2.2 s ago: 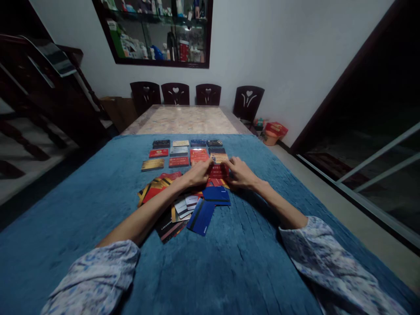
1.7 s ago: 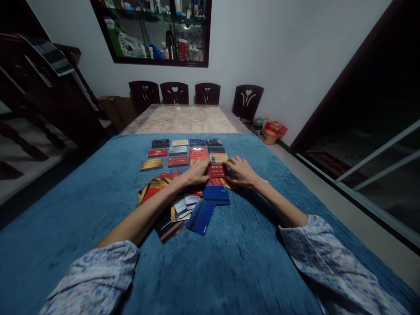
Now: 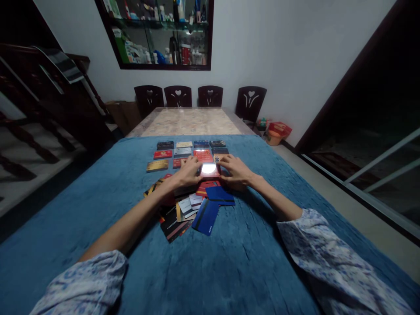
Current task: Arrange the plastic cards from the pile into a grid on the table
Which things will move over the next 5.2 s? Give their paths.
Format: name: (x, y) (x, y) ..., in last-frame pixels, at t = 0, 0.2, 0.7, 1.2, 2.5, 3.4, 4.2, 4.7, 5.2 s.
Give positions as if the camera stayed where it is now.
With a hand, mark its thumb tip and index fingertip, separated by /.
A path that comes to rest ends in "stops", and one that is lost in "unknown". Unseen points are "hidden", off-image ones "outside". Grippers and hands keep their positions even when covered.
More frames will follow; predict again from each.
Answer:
red plastic card with white text: (209, 170) (205, 170) (192, 166) (184, 162) stops
left hand: (201, 177)/(203, 171) (196, 176)/(199, 169) (184, 172)/(186, 167) (177, 168)/(179, 163) (175, 168)/(178, 163) (175, 168)/(179, 162) (180, 162)/(183, 159) (187, 166)/(192, 163) (194, 176)/(201, 174)
right hand: (219, 176)/(216, 169) (214, 175)/(210, 165) (203, 170)/(200, 163) (196, 166)/(193, 162) (193, 165)/(191, 164) (193, 166)/(190, 162) (193, 157)/(190, 159) (203, 163)/(201, 165) (210, 178)/(214, 176)

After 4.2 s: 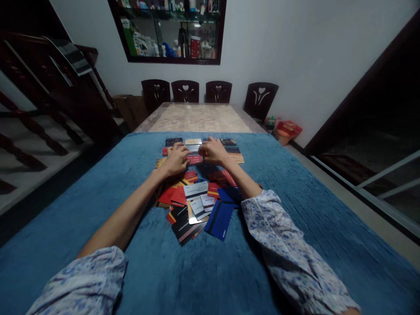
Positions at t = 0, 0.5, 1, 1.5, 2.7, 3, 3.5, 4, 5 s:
blue plastic card with black stripe: (219, 220) (219, 220) (219, 220) (219, 220) (218, 221) (218, 218) (220, 208) (218, 199) (217, 186)
left hand: (189, 160)/(192, 156) (197, 163)/(202, 161) (204, 175)/(211, 172) (212, 186)/(215, 185) (207, 212)/(213, 210) (206, 212)/(213, 210) (205, 212)/(217, 205) (205, 200)/(212, 198) (202, 191)/(207, 188)
right hand: (203, 155)/(200, 156) (214, 161)/(211, 163) (221, 177)/(224, 175) (229, 182)/(226, 184) (232, 213)/(211, 206) (227, 214)/(211, 203) (225, 201)/(215, 198) (226, 192)/(222, 192) (228, 180)/(226, 180)

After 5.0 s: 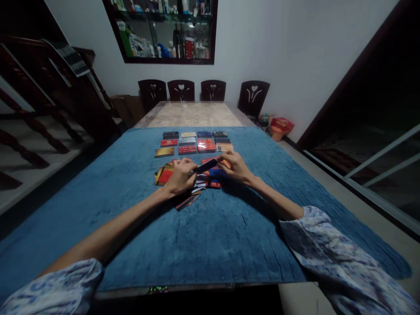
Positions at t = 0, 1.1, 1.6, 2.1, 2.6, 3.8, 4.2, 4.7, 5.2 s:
blue plastic card with black stripe: (207, 166) (201, 165) (203, 168) (203, 166) (204, 164) (206, 163) (207, 160) (206, 153) (206, 147)
left hand: (195, 173)/(200, 171) (193, 167)/(197, 165) (191, 169)/(194, 165) (191, 170)/(196, 163) (191, 168)/(196, 160) (197, 171)/(201, 161) (197, 167)/(202, 157) (198, 160)/(200, 152) (199, 152)/(201, 147)
right hand: (217, 163)/(216, 163) (197, 160)/(197, 161) (210, 163)/(205, 163) (214, 169)/(208, 161) (213, 170)/(208, 157) (214, 171)/(210, 159) (214, 168)/(211, 156) (214, 160)/(211, 151) (213, 152)/(211, 144)

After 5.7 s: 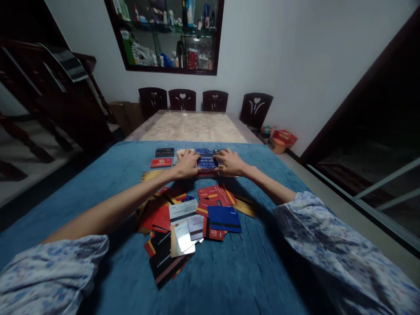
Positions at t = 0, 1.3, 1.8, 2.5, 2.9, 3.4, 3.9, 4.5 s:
blue plastic card with black stripe: (206, 163) (205, 151) stops
left hand: (198, 169)/(201, 161) (198, 156)/(200, 151) (198, 156)/(199, 151) (198, 156)/(201, 153) (198, 156)/(201, 150) (200, 160)/(203, 155) (202, 177)/(207, 178) (216, 196)/(220, 198)
right hand: (215, 170)/(212, 161) (212, 156)/(209, 150) (211, 156)/(209, 152) (211, 156)/(209, 153) (211, 156)/(208, 147) (215, 153)/(211, 153) (221, 175)/(217, 176) (228, 191)/(217, 188)

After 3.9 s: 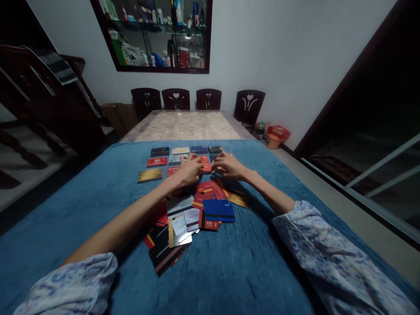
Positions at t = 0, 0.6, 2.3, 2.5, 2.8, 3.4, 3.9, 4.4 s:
red plastic card with white text: (210, 188) (210, 188) (221, 191) (221, 190) (219, 188) (216, 183) stops
left hand: (197, 173)/(202, 175) (210, 191)/(215, 192) (220, 196)/(216, 193) (220, 195)/(215, 193) (216, 192)/(213, 195) (202, 184)/(209, 186) (203, 183)/(210, 177) (202, 182)/(210, 174)
right hand: (216, 171)/(211, 172) (223, 186)/(212, 184) (223, 188)/(217, 186) (224, 190)/(217, 188) (224, 187)/(217, 188) (224, 181)/(217, 180) (224, 180)/(216, 174) (224, 183)/(214, 174)

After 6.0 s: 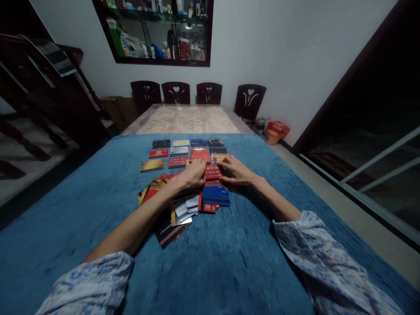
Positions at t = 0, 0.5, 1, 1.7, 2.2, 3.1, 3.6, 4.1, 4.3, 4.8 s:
red plastic card with white text: (213, 171) (211, 171) (199, 167) (182, 161) (180, 161) (179, 162) (178, 162) (179, 162) (181, 162) hidden
left hand: (203, 177)/(205, 172) (201, 175)/(202, 172) (189, 175)/(191, 169) (172, 168)/(176, 161) (170, 167)/(174, 160) (171, 168)/(175, 163) (172, 168)/(175, 164) (173, 167)/(176, 161) (175, 166)/(179, 160) (186, 166)/(190, 165)
right hand: (219, 178)/(214, 167) (220, 177)/(214, 167) (207, 174)/(203, 164) (191, 166)/(189, 159) (188, 165)/(186, 160) (190, 166)/(188, 163) (190, 165)/(186, 164) (189, 162)/(184, 159) (191, 161)/(185, 156) (191, 158)/(190, 158)

